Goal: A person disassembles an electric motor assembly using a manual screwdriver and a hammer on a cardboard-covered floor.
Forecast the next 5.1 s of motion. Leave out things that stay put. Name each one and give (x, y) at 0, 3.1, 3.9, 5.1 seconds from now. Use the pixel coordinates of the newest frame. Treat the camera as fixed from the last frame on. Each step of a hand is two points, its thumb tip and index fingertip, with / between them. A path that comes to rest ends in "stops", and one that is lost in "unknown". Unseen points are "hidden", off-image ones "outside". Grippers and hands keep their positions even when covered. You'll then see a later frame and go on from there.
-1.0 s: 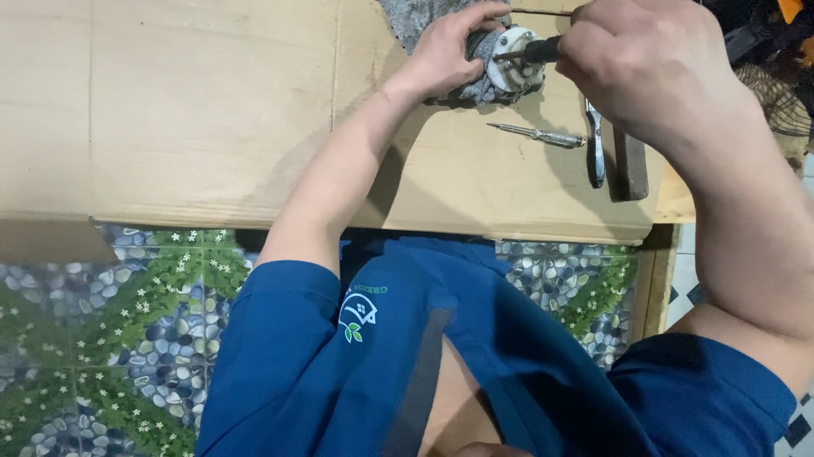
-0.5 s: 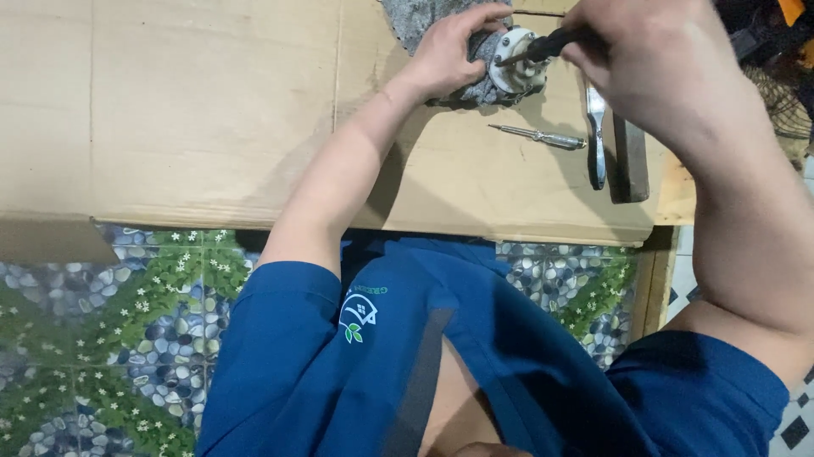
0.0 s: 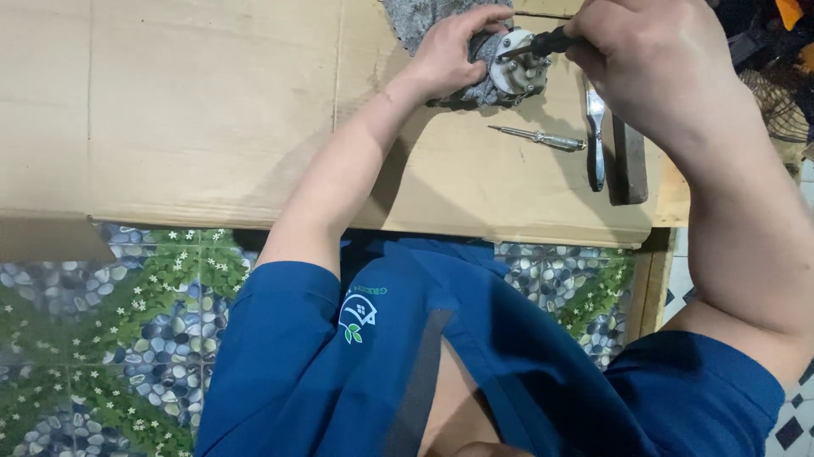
black-handled screwdriver: (552, 42) (527, 41) (539, 40) (562, 36)
right hand: (580, 47)/(579, 33) (542, 7)/outside (561, 17)/(596, 6) (603, 46)/(602, 16)

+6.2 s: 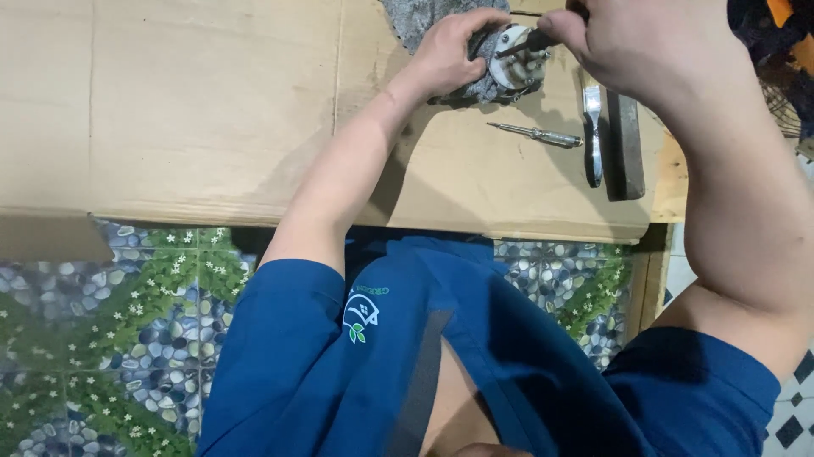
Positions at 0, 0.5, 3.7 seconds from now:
black-handled screwdriver: (541, 38) (541, 30) (566, 43)
left hand: (475, 59)/(503, 22) (482, 51)/(498, 12) (484, 82)/(515, 36)
right hand: (556, 9)/(589, 13) (562, 35)/(593, 23) (602, 52)/(598, 45)

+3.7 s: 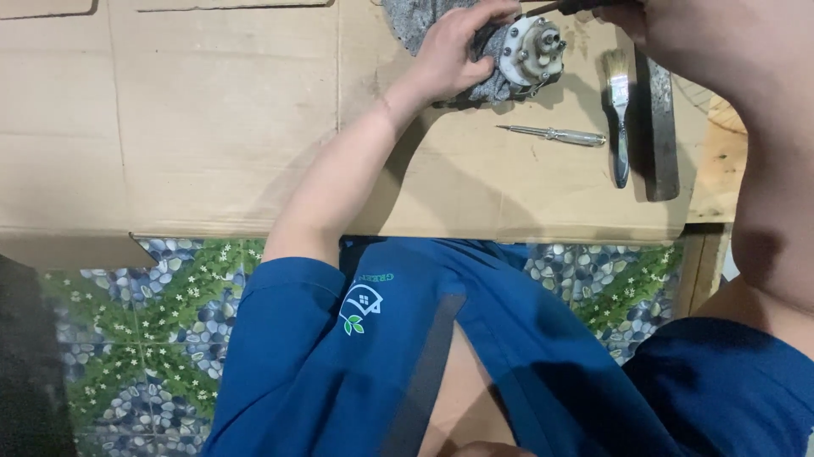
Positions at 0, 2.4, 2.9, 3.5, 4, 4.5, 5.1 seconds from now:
black-handled screwdriver: (575, 5) hidden hidden (585, 16) (598, 1) (599, 0) outside

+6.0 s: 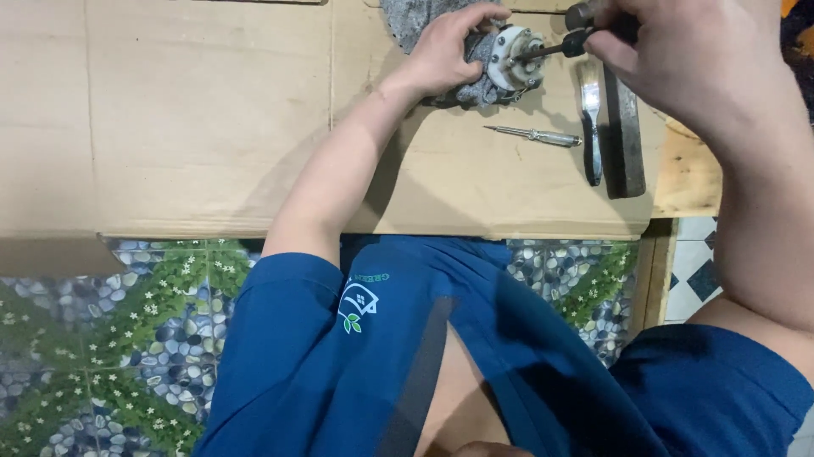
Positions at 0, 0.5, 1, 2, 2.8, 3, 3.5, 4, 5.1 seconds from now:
black-handled screwdriver: (576, 43) (566, 47) (539, 60) (559, 59) (525, 89) (517, 97) (561, 76) (553, 32) (484, 40)
left hand: (473, 65)/(503, 13) (472, 66)/(503, 16) (475, 68)/(505, 22) (470, 67)/(502, 21) (470, 72)/(501, 33) (468, 73)/(499, 32) (467, 70)/(497, 27) (465, 74)/(496, 26) (482, 78)/(469, 54)
right hand: (611, 31)/(616, 13) (599, 31)/(609, 18) (601, 50)/(581, 55) (588, 63)/(578, 55) (572, 103)/(540, 75) (541, 94)/(539, 81) (674, 32)/(631, 42) (529, 64)/(549, 64) (453, 51)/(470, 48)

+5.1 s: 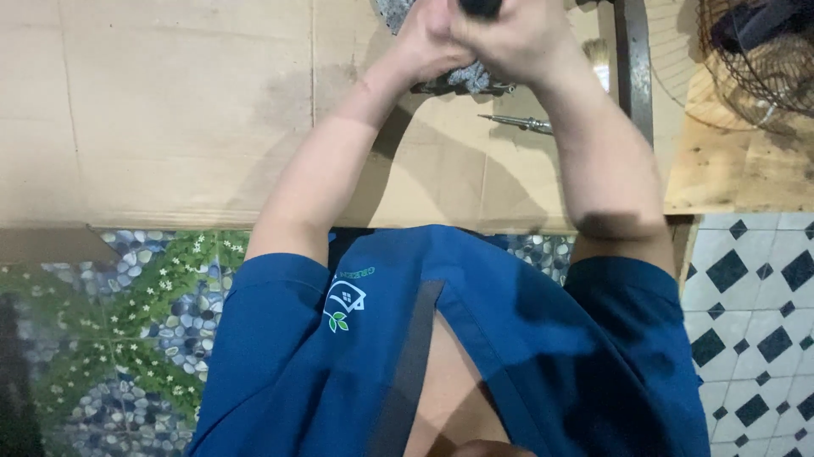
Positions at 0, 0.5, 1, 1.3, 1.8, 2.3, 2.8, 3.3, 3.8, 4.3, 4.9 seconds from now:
black-handled screwdriver: (480, 8) (597, 48) (620, 74) (604, 59) (551, 35) (587, 97) (607, 45) (608, 31) (611, 27) (594, 11) outside
left hand: (485, 48)/(470, 22) (467, 44)/outside (462, 48)/(486, 1) (462, 50)/(480, 7) (463, 56)/(477, 21) (462, 44)/(476, 8) (454, 51)/outside (454, 57)/(482, 4) (457, 59)/(485, 8) (458, 53)/(479, 5) (457, 60)/(483, 10)
right hand: (444, 22)/(465, 18) (696, 21)/(631, 41) (593, 100)/(585, 83) (578, 98)/(574, 77) (506, 76)/(522, 62) (645, 81)/(623, 75) (643, 48)/(616, 40) (599, 41)/(590, 31) (622, 34)/outside unknown

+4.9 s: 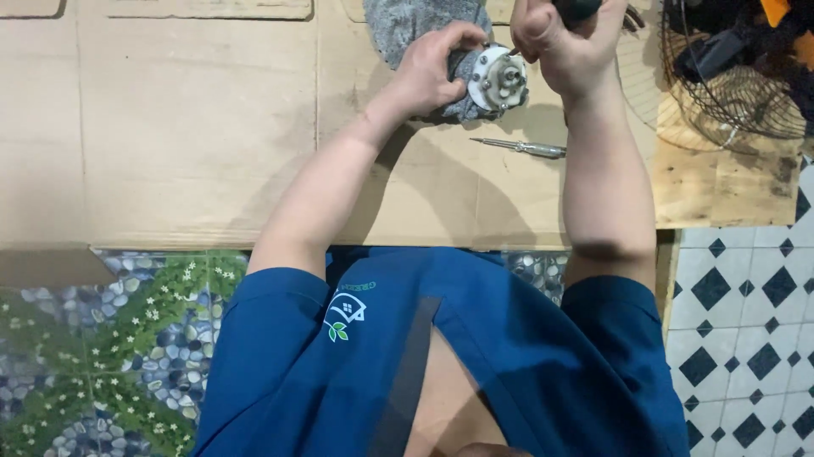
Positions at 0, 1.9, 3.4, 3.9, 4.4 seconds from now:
black-handled screwdriver: (562, 15) hidden (511, 39) (512, 44) (524, 31)
left hand: (455, 82)/(480, 38) (460, 89)/(481, 50) (457, 93)/(473, 54) stops

